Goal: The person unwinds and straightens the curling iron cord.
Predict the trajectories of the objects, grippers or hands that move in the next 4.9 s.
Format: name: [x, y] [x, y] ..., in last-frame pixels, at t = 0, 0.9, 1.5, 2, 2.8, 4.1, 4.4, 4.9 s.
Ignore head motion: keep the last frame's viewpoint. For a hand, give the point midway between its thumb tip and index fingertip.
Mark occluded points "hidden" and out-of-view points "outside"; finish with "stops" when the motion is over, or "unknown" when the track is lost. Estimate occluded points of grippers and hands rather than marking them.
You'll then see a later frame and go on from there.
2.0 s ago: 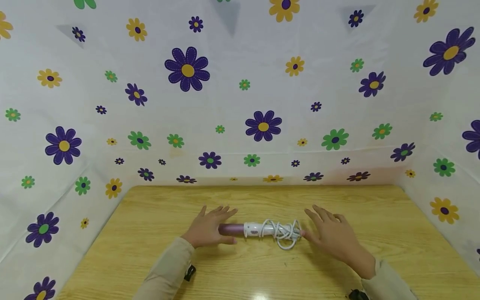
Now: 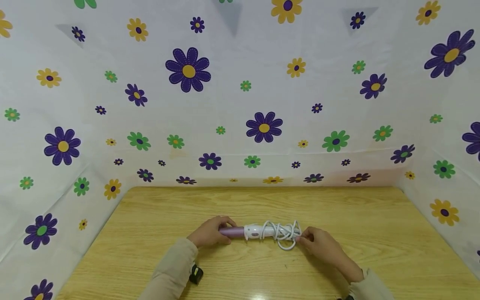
purple and white curling iron with cord: [255, 232] [257, 235] [256, 234] [255, 233] [254, 229] [250, 226] stops

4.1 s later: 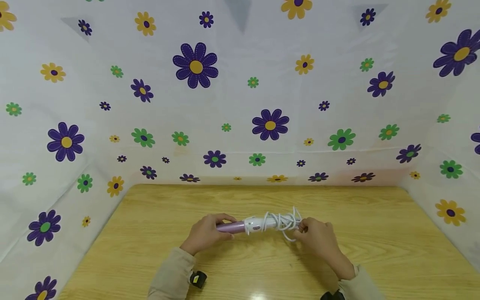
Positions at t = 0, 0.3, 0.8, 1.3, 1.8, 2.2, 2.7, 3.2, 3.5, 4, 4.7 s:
purple and white curling iron with cord: [256, 224] [253, 223] [256, 225] [251, 222] [251, 220] [250, 219] [253, 215] [251, 215] [254, 214] [254, 212] [249, 208]
left hand: [237, 227] [234, 225] [236, 226] [232, 224] [231, 224] [231, 223] [233, 219] [231, 219] [235, 219] [236, 219] [231, 215]
right hand: [298, 232] [299, 228] [299, 234] [298, 230] [294, 227] [301, 228] [295, 224] [299, 224] [294, 224] [290, 227] [302, 215]

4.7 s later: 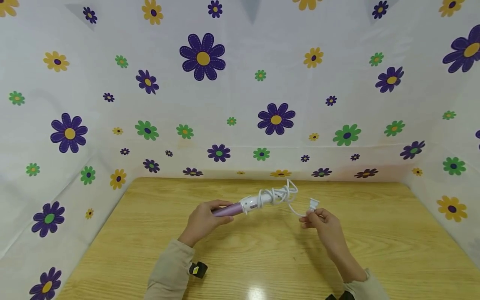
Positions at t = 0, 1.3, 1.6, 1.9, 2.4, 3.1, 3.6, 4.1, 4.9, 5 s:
purple and white curling iron with cord: [253, 203] [255, 209] [254, 209] [255, 211] [255, 216] [252, 215] [252, 216] [253, 216] [255, 219] [256, 220]
left hand: [235, 209] [235, 214] [235, 214] [235, 215] [235, 218] [233, 217] [233, 219] [232, 218] [235, 220] [236, 221]
right hand: [306, 210] [327, 188] [343, 201] [353, 206] [352, 216] [353, 219] [351, 223] [327, 213] [305, 219] [307, 215]

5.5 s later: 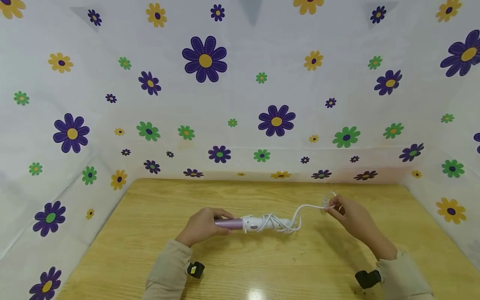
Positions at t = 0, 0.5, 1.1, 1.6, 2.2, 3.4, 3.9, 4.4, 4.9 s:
purple and white curling iron with cord: [254, 223] [249, 215] [252, 219] [252, 219] [253, 219] [255, 222] [253, 222] [252, 220] [250, 216]
right hand: [325, 207] [343, 225] [346, 231] [345, 227] [317, 224] [307, 219] [315, 217] [333, 236] [331, 246]

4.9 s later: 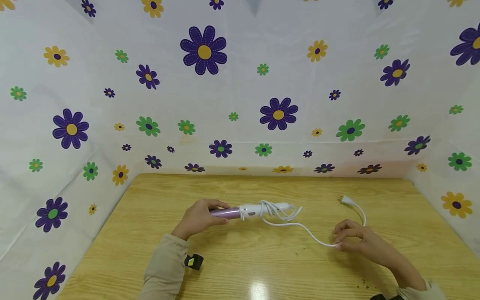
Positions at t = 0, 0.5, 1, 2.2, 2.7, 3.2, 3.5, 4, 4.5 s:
right hand: [334, 241] [335, 230] [338, 222] [300, 208] [296, 211] [306, 202] [325, 213] [346, 234] [343, 234]

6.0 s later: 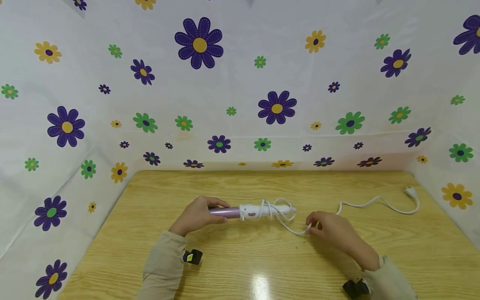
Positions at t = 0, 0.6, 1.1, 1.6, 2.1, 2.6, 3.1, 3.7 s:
right hand: [305, 226] [305, 207] [330, 191] [370, 217] [375, 230] [362, 233] [357, 233] [356, 213]

